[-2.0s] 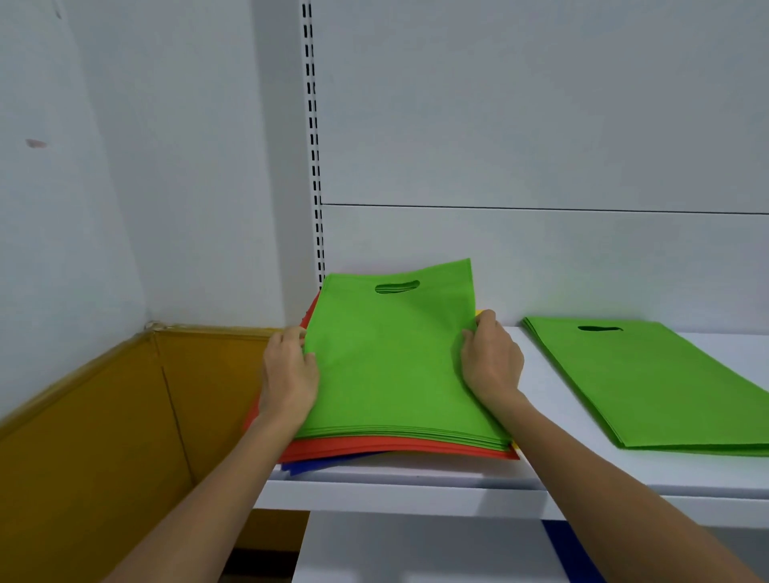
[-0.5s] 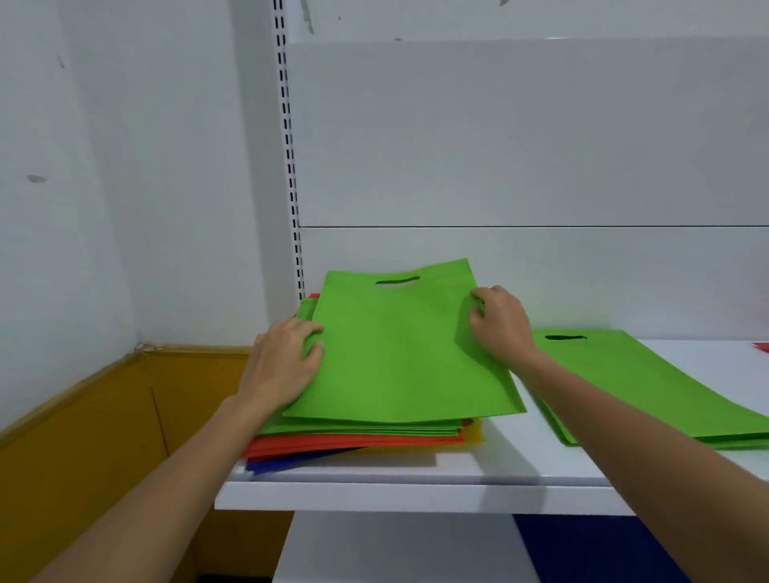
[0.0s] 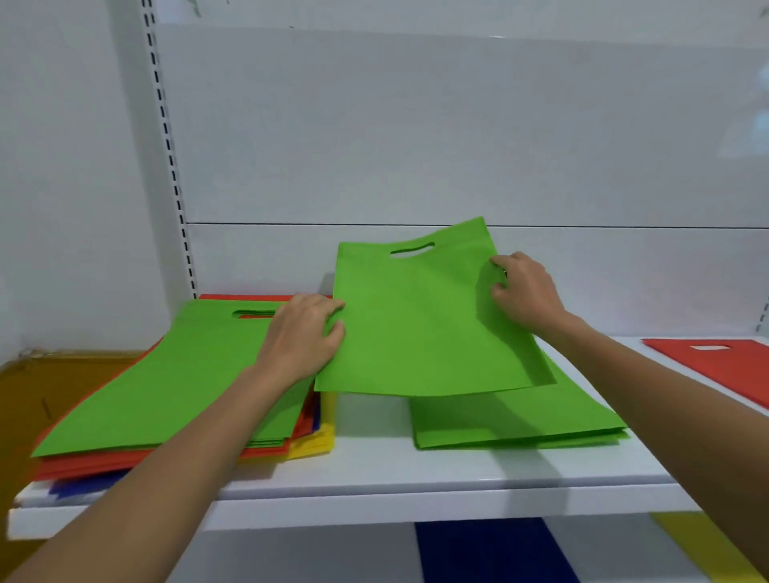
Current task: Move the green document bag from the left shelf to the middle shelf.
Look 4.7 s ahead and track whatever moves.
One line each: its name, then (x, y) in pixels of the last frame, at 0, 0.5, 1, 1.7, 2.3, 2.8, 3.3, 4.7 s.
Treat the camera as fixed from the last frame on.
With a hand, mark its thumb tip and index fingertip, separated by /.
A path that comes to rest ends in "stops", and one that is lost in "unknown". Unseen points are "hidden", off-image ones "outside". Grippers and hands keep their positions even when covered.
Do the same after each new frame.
green document bag: (421, 320) (496, 359) (487, 378) stops
green document bag: (198, 367) (198, 367) (198, 367) (198, 367) (198, 367) (223, 371) (217, 365) (205, 366)
left hand: (342, 318)/(341, 297) (444, 370)/(423, 344) (436, 382)/(419, 364) (310, 325)/(310, 316) (140, 375)/(129, 384) (154, 371)/(135, 367) (137, 364)/(133, 361) (127, 361)/(138, 346)
right hand: (499, 283)/(494, 256) (559, 329)/(549, 317) (544, 363)/(542, 366) (471, 319)/(469, 306) (313, 340)/(319, 351) (305, 352)/(326, 344) (317, 352)/(321, 343) (313, 349)/(313, 328)

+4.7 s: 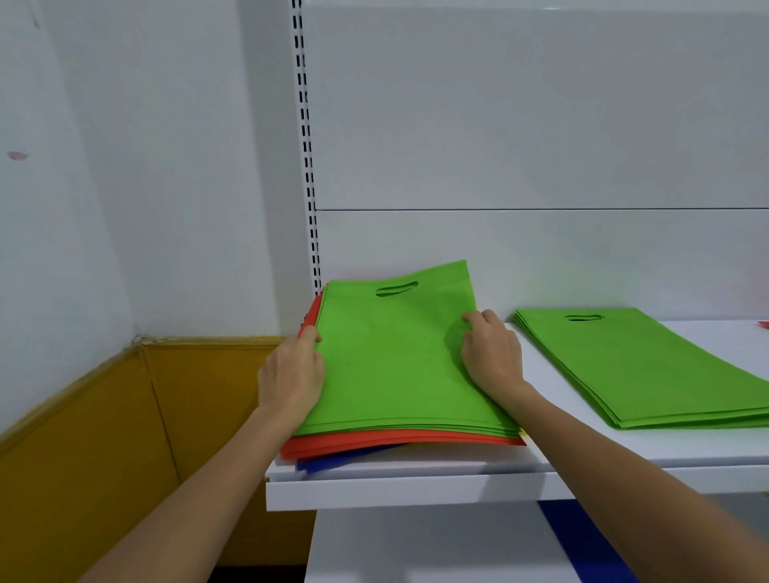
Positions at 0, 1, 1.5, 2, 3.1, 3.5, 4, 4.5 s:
green document bag: (396, 349) (620, 286) (663, 351) (660, 363) (636, 367) stops
left hand: (314, 344)/(316, 330) (541, 297)/(526, 270) (603, 365)/(574, 335) (597, 375)/(570, 369) (359, 328)/(351, 307) (324, 359)/(318, 349) (314, 352)/(306, 341) (317, 353)/(305, 345)
right hand: (477, 332)/(468, 311) (687, 254)/(681, 244) (699, 333)/(694, 307) (701, 357)/(695, 352) (526, 258)/(530, 240) (454, 332)/(470, 331) (461, 330)/(478, 328) (474, 336)/(477, 331)

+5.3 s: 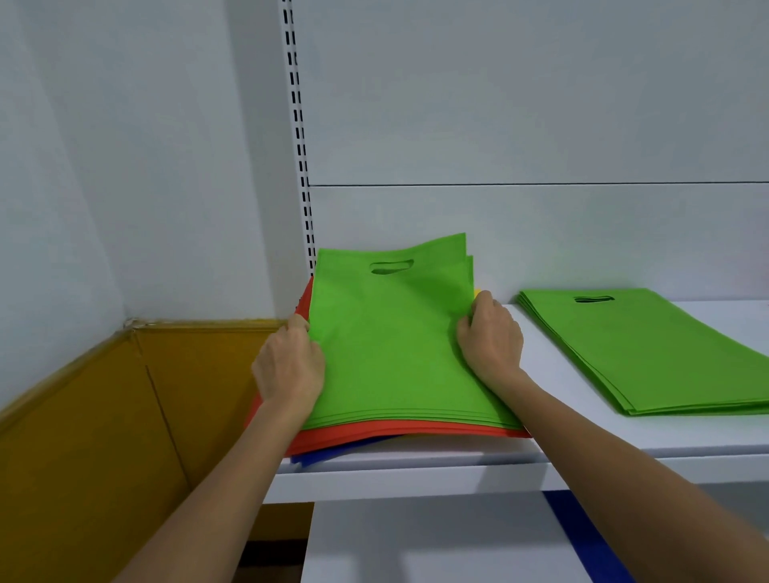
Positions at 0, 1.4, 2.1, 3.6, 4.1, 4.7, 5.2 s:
green document bag: (393, 334) (533, 270) (675, 311) (662, 349) stops
green document bag: hidden (405, 349) (405, 349) (405, 349) (396, 339) (399, 338) (425, 336)
left hand: (305, 333)/(302, 322) (448, 268)/(437, 241) (599, 312)/(576, 291) (318, 342)/(315, 345) (321, 342)/(306, 345) (331, 339)/(309, 322) (349, 317)/(339, 296)
right hand: (477, 315)/(479, 310) (606, 236)/(603, 217) (734, 285)/(712, 270) (476, 300)/(487, 294) (470, 311)/(481, 307) (484, 313)/(484, 304) (505, 296)/(494, 281)

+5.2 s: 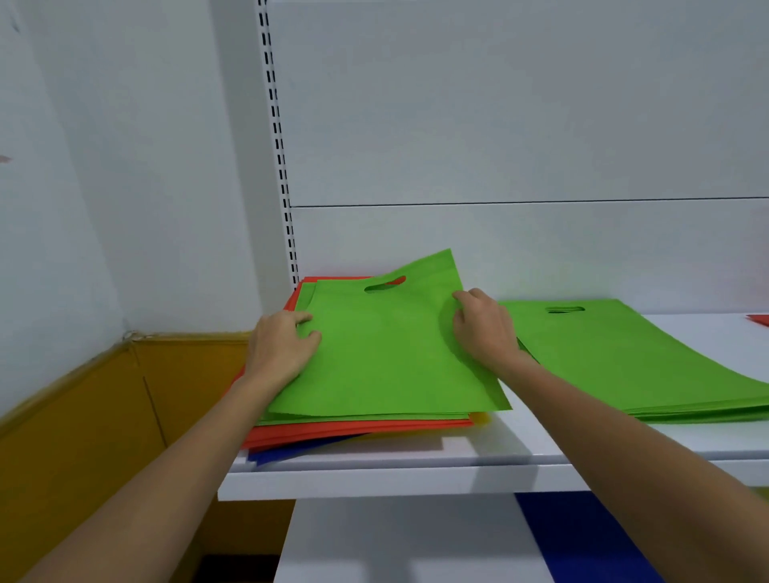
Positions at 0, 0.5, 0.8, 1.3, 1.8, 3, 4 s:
green document bag: (387, 346) (576, 308) (627, 337) (622, 357) (623, 369) stops
green document bag: hidden (346, 352) (346, 352) (346, 352) (346, 352) (363, 349) (564, 311)
left hand: (315, 328)/(309, 309) (505, 298)/(477, 269) (570, 343)/(526, 312) (571, 364)/(538, 346) (432, 297)/(412, 280) (283, 351)/(280, 335) (501, 310)/(487, 291)
right hand: (465, 308)/(458, 294) (635, 262)/(632, 252) (667, 308)/(665, 297) (657, 341)/(650, 338) (580, 245)/(578, 241) (435, 321)/(444, 313) (641, 284)/(637, 271)

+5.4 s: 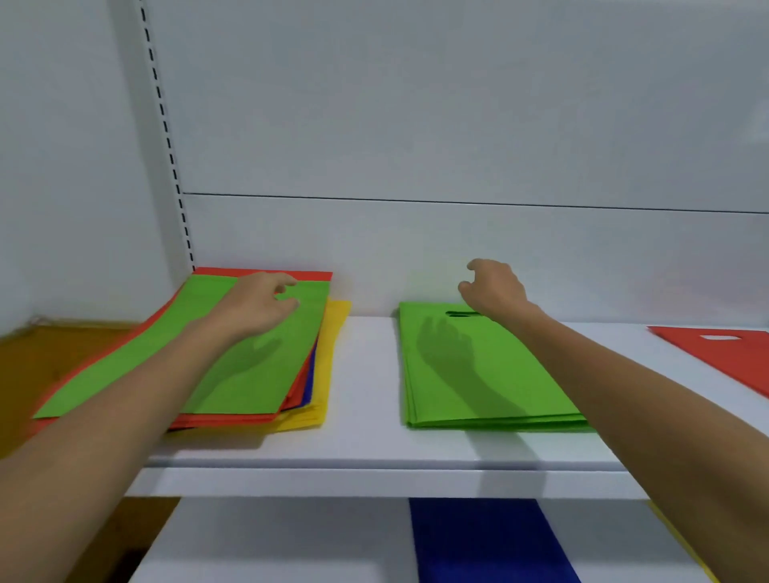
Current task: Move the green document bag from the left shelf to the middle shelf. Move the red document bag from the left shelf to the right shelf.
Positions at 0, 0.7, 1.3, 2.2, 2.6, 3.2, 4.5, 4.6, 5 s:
green document bag: (228, 352) (130, 341) (129, 336) (459, 288) (500, 358) (469, 359) stops
red document bag: hidden hidden hidden (209, 333) (209, 333) (209, 333) (235, 327) (229, 322) (310, 328)
left hand: (298, 299)/(297, 280) (141, 346)/(128, 343) (132, 320)/(144, 317) (383, 293)/(379, 273) (429, 357)/(416, 350) (373, 322)/(370, 310) (116, 333)/(110, 328) (110, 330)/(104, 325) (202, 289)/(222, 278)
right hand: (469, 282)/(473, 269) (292, 334)/(315, 326) (319, 302)/(317, 298) (545, 257)/(546, 248) (556, 338)/(552, 336) (533, 321)/(532, 311) (296, 306)/(307, 299) (294, 300)/(305, 294) (375, 306)/(378, 287)

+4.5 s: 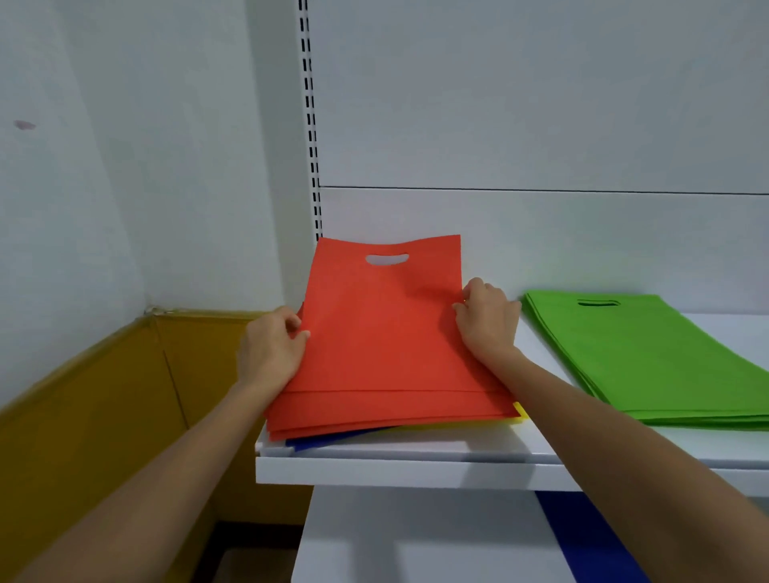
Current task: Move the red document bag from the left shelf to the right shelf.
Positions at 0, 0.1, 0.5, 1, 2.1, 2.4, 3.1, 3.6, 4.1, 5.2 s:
red document bag: (387, 321) (383, 316) (474, 323) outside outside outside outside outside outside hidden
left hand: (306, 329)/(297, 324) (303, 326)/(295, 321) (396, 286)/(406, 275) outside outside outside outside outside outside outside
right hand: (463, 301)/(470, 294) (463, 295)/(470, 288) (566, 303)/(557, 282) outside outside outside outside outside outside (760, 439)/(670, 371)

